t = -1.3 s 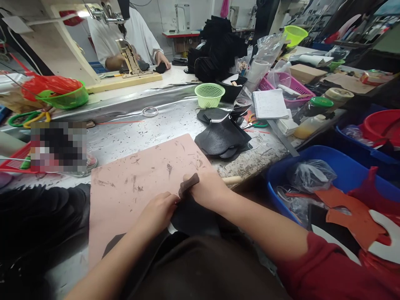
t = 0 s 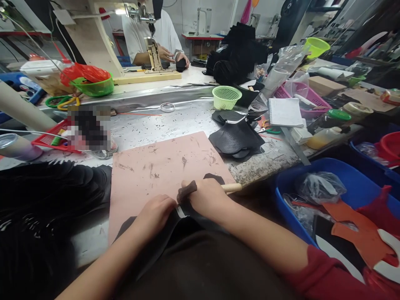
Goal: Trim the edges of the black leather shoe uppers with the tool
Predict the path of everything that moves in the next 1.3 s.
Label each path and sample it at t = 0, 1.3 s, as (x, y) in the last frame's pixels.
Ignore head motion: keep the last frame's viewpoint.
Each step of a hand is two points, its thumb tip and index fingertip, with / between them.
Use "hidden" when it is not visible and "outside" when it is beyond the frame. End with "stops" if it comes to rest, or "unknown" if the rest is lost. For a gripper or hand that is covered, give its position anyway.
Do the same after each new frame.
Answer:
wooden-handled hammer: (188, 190) (167, 203)
black leather shoe upper: (180, 217) (167, 233)
left hand: (171, 206)/(177, 212) (145, 221)/(156, 222)
right hand: (189, 193)/(187, 195) (170, 208)/(168, 212)

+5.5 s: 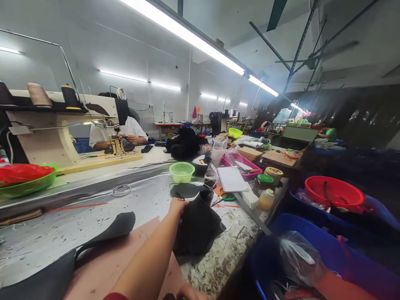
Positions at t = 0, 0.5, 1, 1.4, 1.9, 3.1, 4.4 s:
wooden-handled hammer: hidden hidden (221, 282) (188, 270) (188, 270) (180, 297) outside
black leather shoe upper: (197, 215) (188, 260) outside outside outside outside outside

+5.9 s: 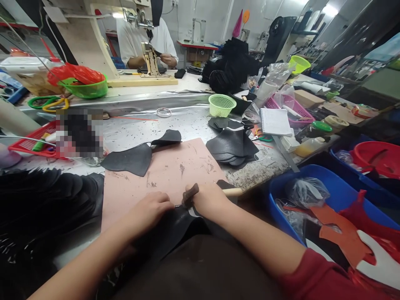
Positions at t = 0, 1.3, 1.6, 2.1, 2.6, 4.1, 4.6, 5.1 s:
wooden-handled hammer: (191, 193) (160, 201) (153, 202) (145, 199) (186, 188) hidden (237, 179) (244, 174)
black leather shoe upper: (184, 219) (170, 231) (170, 233) (170, 231) (179, 227) (147, 147) stops
black leather shoe upper: (231, 141) (231, 141) (231, 141) (231, 141) (231, 141) (227, 139) (218, 132) (188, 206)
left hand: (168, 206)/(176, 210) (142, 212)/(151, 216) (138, 221)/(148, 218) (136, 231)/(141, 224) (135, 233)/(140, 225) (220, 131)/(216, 128) (212, 124)/(217, 123) (178, 191)/(183, 189)
right hand: (193, 198)/(189, 198) (167, 205)/(164, 207) (161, 205)/(158, 206) (152, 205)/(152, 206) (177, 190)/(173, 190) unknown

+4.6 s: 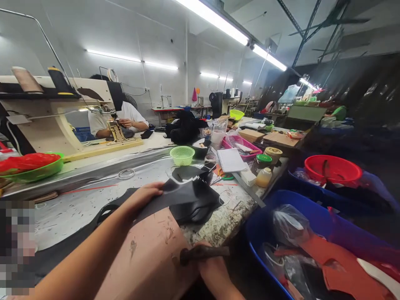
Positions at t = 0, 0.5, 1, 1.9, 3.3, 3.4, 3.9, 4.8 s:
wooden-handled hammer: (204, 253) (208, 243) (169, 239) (172, 235) (151, 280) (149, 282) outside outside
black leather shoe upper: (175, 196) outside outside outside outside outside outside outside
left hand: (162, 194)/(171, 188) outside/(130, 298) (158, 271)/(160, 260) (156, 273)/(162, 270) outside outside outside outside
right hand: (202, 261)/(193, 257) (205, 248)/(200, 246) (174, 242)/(173, 246) (173, 242)/(172, 243) (157, 287)/(154, 286) (154, 293)/(152, 294) outside outside

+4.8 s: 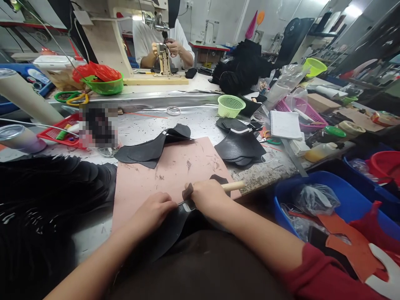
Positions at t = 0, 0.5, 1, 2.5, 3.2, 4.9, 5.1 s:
wooden-handled hammer: (188, 192) (182, 197) (168, 203) (153, 193) (237, 178) (263, 176) (229, 164)
black leather shoe upper: (182, 216) (177, 221) (175, 228) (177, 227) (160, 116) (155, 142) (155, 142)
black leather shoe upper: (239, 143) (239, 143) (239, 143) (239, 143) (239, 143) hidden (183, 199)
left hand: (172, 206)/(179, 209) (160, 210)/(166, 215) (148, 214)/(156, 218) (148, 233)/(145, 235) (158, 100)/(158, 103) unknown
right hand: (194, 195)/(191, 198) (186, 198)/(182, 199) (172, 204)/(168, 203) (156, 198)/(154, 199) (233, 180)/(227, 180) (262, 181)/(252, 178) (232, 169)/(228, 169)

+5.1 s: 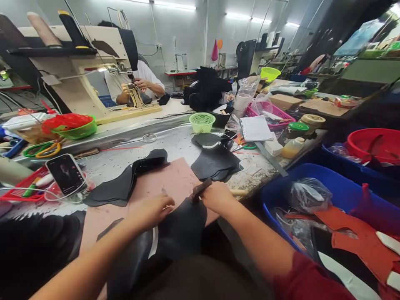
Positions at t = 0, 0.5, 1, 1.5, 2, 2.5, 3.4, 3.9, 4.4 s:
wooden-handled hammer: (202, 188) (193, 190) (189, 190) (193, 187) (187, 197) (177, 208) (167, 216) (169, 213) (171, 209)
black leather shoe upper: (159, 240) (174, 239) (176, 244) (176, 241) (170, 244) (166, 248) (156, 258) (166, 240) (164, 240)
left hand: (178, 210)/(177, 207) (180, 209)/(182, 203) (180, 210)/(186, 207) (180, 208)/(183, 212) (173, 215)/(179, 217) (164, 224)/(172, 227) (151, 237)/(159, 241) (162, 223)/(168, 225) (157, 225)/(163, 228)
right hand: (205, 193)/(202, 194) (197, 193)/(197, 197) (192, 191)/(192, 194) (198, 191)/(196, 193) (192, 201)/(190, 202) (184, 209)/(182, 211) (173, 223)/(171, 224) unknown

